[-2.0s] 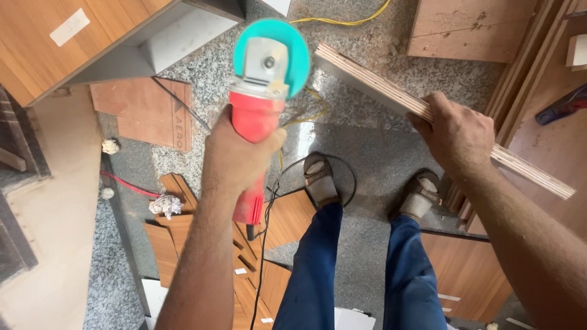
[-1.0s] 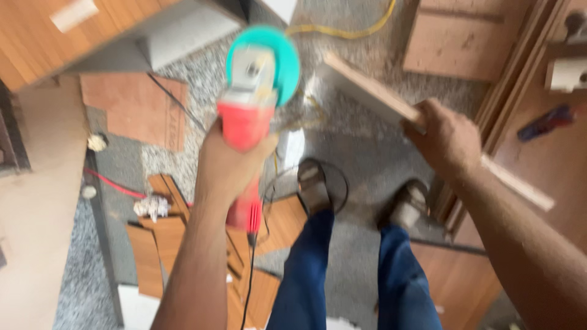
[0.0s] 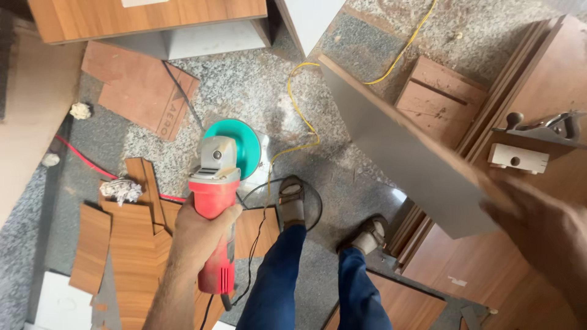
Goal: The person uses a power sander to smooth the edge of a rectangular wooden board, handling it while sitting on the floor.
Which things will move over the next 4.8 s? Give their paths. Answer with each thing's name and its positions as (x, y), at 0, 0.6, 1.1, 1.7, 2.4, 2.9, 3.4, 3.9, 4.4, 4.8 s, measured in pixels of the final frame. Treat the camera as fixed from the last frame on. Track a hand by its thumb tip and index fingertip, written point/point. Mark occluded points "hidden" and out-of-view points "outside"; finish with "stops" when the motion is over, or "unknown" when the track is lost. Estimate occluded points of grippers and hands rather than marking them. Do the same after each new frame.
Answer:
red power sander with teal disc: (216, 195) (217, 209) (204, 206) (194, 193) (182, 237) (184, 235) (188, 234) (211, 192) (269, 198) (300, 212)
plywood board with grey and wood-grain faces: (417, 156) (426, 201) (426, 201) (422, 115) outside outside outside stops
left hand: (237, 208)/(224, 196) (236, 220)/(226, 207) (223, 216)/(213, 203) (210, 199)/(203, 192) (204, 241)/(187, 225) (207, 237)/(193, 227) (215, 233)/(200, 221) (226, 210)/(219, 188) (274, 220)/(275, 197) (298, 235)/(300, 213)
right hand: (489, 208)/(493, 182) (457, 229)/(474, 218) (463, 238)/(479, 236) (467, 128)/(498, 132) (402, 0)/(411, 8) outside (357, 34)/(362, 42) (406, 259)/(403, 269) outside outside

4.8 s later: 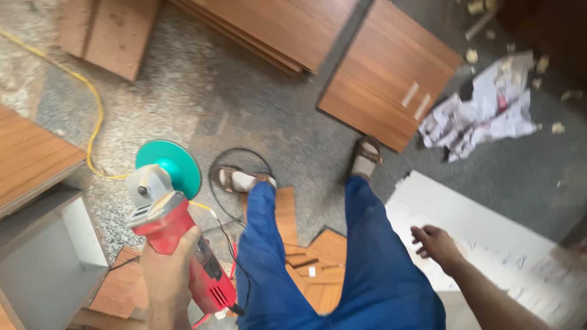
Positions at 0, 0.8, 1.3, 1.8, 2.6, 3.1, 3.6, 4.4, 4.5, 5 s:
red power sander with teal disc: (168, 229) (215, 150) (205, 154) (195, 159) outside outside outside outside outside outside
wood-grain plywood board with two tape strips: (390, 75) (390, 75) (384, 79) (408, 56) (404, 172) (367, 135) (303, 72) (56, 36) (67, 43) (89, 42)
left hand: (195, 232)/(180, 222) (277, 158)/(267, 152) (271, 156)/(260, 153) (269, 169)/(258, 162) outside outside outside outside outside outside
right hand: (416, 229)/(416, 239) (407, 126)/(407, 124) (398, 62)/(415, 58) (425, 93)/(437, 83) (417, 178)/(418, 176) unknown

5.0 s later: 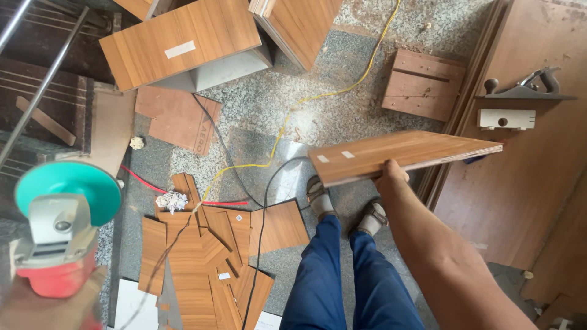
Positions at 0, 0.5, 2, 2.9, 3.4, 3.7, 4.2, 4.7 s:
red power sander with teal disc: (59, 270) (141, 263) (266, 178) (280, 141) (330, 127) (389, 139) (402, 134) (392, 137)
wood-grain plywood board with two tape strips: (404, 156) (384, 137) (351, 105) (347, 92) (341, 92) (331, 90) (337, 93) (337, 92)
left hand: (102, 268)/(62, 246) (169, 269)/(146, 244) (283, 185)/(270, 164) (296, 147)/(280, 134) (345, 137)/(333, 123) (402, 154)/(386, 135) (415, 152)/(394, 134) (407, 151)/(388, 137)
right hand: (387, 158)/(392, 160) (365, 129)/(364, 128) (411, 116)/(421, 107) (394, 105)/(404, 95) (395, 107)/(403, 98) (393, 106)/(398, 99) (394, 102)/(401, 95) (387, 104)/(397, 96)

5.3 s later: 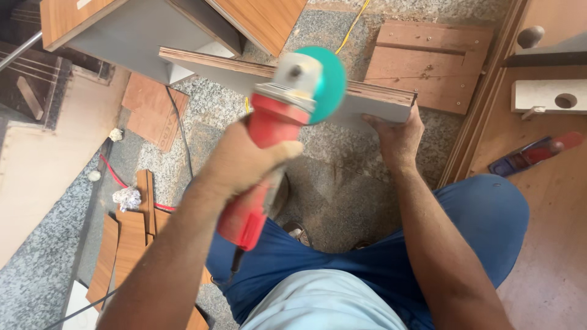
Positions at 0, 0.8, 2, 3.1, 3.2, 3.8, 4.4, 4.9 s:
red power sander with teal disc: (275, 121) (266, 123) (268, 104) (225, 101) (220, 103) (330, 126) (333, 126) (262, 102)
wood-grain plywood board with two tape strips: (286, 90) (280, 83) (309, 86) (307, 90) (304, 86) (283, 82) (279, 83) (303, 83)
left hand: (298, 149)/(283, 131) (287, 147)/(274, 126) (284, 138)/(266, 109) (245, 123)/(238, 112) (239, 124)/(233, 113) (338, 171)/(317, 124) (338, 171)/(318, 127) (278, 136)/(267, 111)
right hand: (364, 115)/(387, 100) (367, 116)/(386, 103) (378, 113)/(396, 96) (380, 112)/(395, 98) (378, 112)/(394, 98) (397, 102)/(400, 92) (397, 101)/(400, 92) (379, 110)/(395, 92)

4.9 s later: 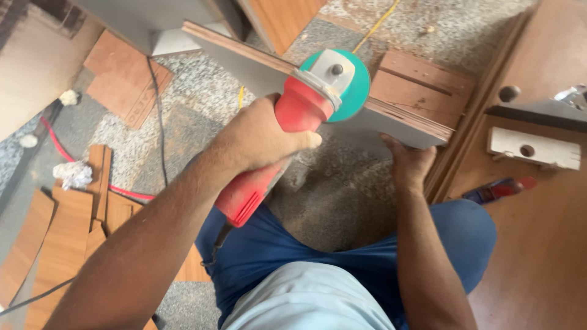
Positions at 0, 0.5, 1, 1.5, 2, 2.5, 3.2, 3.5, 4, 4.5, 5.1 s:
red power sander with teal disc: (301, 105) (219, 75) (132, 48) (144, 48) (151, 48) (165, 51) (153, 39) (175, 50) (195, 52) (175, 44) (220, 57)
wood-grain plywood board with two tape strips: (316, 93) (339, 103) (343, 100) (349, 98) (351, 99) (351, 100) (349, 94) stops
left hand: (314, 143)/(298, 115) (239, 106)/(228, 93) (153, 71)/(144, 63) (162, 71)/(157, 63) (168, 72)/(164, 62) (180, 79)/(174, 66) (174, 64)/(169, 55) (190, 81)/(184, 68) (207, 90)/(197, 78) (193, 72)/(188, 60) (231, 92)/(217, 71)
right hand: (384, 135)/(401, 122) (394, 136)/(410, 124) (408, 136)/(428, 124) (407, 130)/(419, 122) (406, 131)/(420, 121) (406, 131)/(419, 122) (405, 133)/(419, 123) (404, 132)/(418, 121) (404, 129)/(417, 122) stops

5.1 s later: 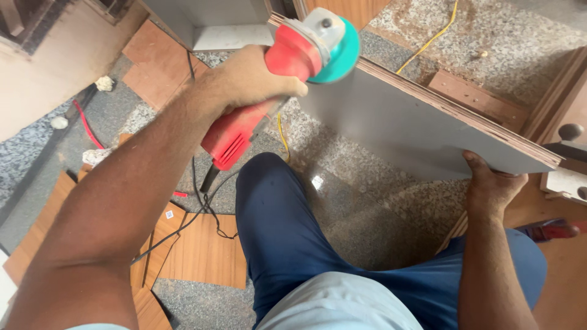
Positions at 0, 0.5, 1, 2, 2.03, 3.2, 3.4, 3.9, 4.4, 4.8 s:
red power sander with teal disc: (292, 59) (247, 41) (291, 65) (235, 38) (234, 37) (240, 44) (228, 40) (259, 53) (296, 69) (250, 46)
left hand: (299, 94)/(284, 73) (263, 69)/(254, 62) (298, 103)/(282, 87) (251, 63)/(238, 58) (250, 64)/(238, 59) (253, 73)/(243, 66) (244, 63)/(232, 59) (271, 85)/(260, 75) (303, 106)/(290, 86) (264, 73)/(256, 65)

